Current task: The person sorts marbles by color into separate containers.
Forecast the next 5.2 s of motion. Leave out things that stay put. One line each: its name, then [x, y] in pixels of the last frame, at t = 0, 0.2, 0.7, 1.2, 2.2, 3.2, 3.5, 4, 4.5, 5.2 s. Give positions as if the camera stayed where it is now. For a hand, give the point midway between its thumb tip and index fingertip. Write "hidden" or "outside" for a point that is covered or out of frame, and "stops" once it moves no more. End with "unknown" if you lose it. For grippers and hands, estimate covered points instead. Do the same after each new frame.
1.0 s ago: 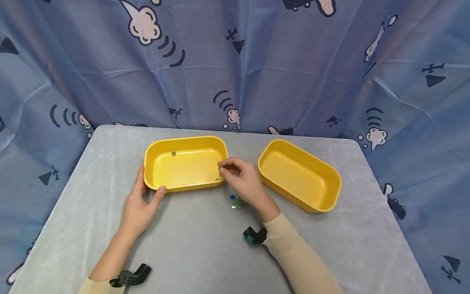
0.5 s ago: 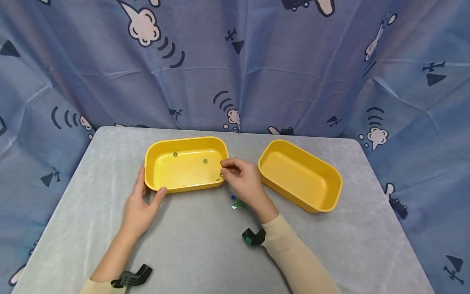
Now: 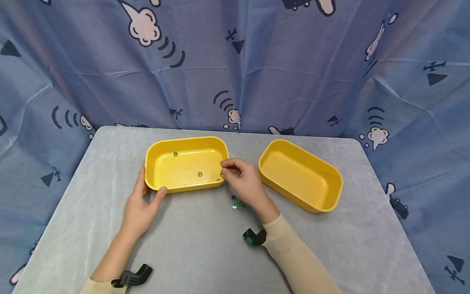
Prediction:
green glass marble: hidden hidden hidden hidden [245, 198] [244, 197] [244, 196] [245, 196] [246, 193] [242, 187]
right hand: [229, 168] [230, 167] [230, 167] [237, 174] [250, 196] [249, 198] [249, 198] [250, 198] [250, 193] [245, 186]

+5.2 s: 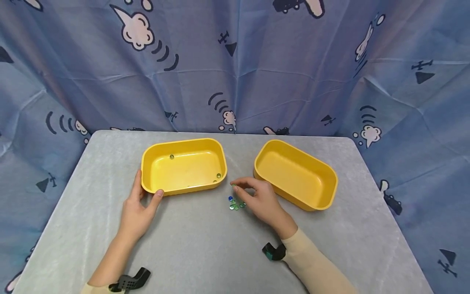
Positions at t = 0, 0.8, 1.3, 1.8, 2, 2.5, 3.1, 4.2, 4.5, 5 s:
green glass marble: [232, 185] [214, 169] [196, 153] stops
right hand: [241, 187] [223, 171] [227, 169] [226, 169] [226, 169] [227, 169] [227, 171] [246, 193] [246, 199] [246, 204]

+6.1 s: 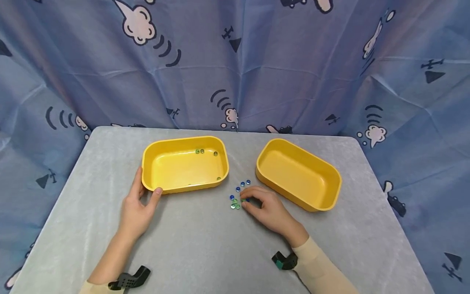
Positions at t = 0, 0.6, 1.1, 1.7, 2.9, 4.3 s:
green glass marble: [243, 201] [239, 194] [227, 173] [211, 155] stops
right hand: [249, 201] [247, 191] [233, 174] [228, 164] [228, 166] [237, 183]

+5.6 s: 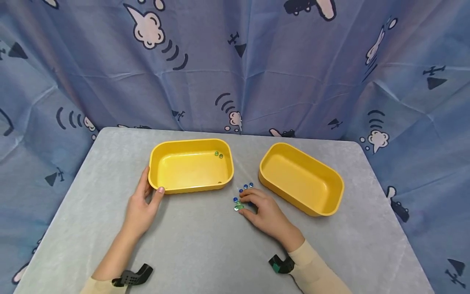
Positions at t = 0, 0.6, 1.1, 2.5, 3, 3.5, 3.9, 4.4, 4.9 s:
green glass marble: [241, 207] [240, 205] [241, 201] [217, 169] [218, 167] [220, 168] [224, 180] stops
right hand: [247, 206] [247, 206] [246, 202] [223, 171] [224, 168] [227, 167] [226, 168] stops

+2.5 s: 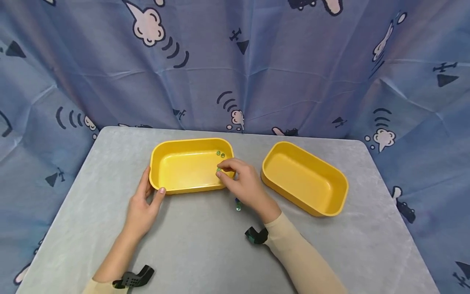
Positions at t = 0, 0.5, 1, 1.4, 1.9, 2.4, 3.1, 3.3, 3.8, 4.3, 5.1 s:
green glass marble: [219, 170] [220, 168] [222, 169] [226, 180] stops
right hand: [225, 171] [226, 168] [229, 167] [228, 168] [229, 171] [229, 172] [239, 185] [240, 192] [246, 202] [249, 205] [246, 206]

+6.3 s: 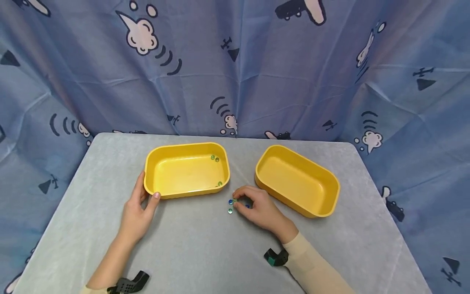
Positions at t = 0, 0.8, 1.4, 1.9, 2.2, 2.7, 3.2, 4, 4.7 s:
green glass marble: [235, 202] [229, 184] [214, 170] [209, 168] [216, 182] stops
right hand: [241, 202] [235, 186] [221, 172] [217, 169] [218, 169] [220, 169] [230, 175] [237, 201] [238, 209]

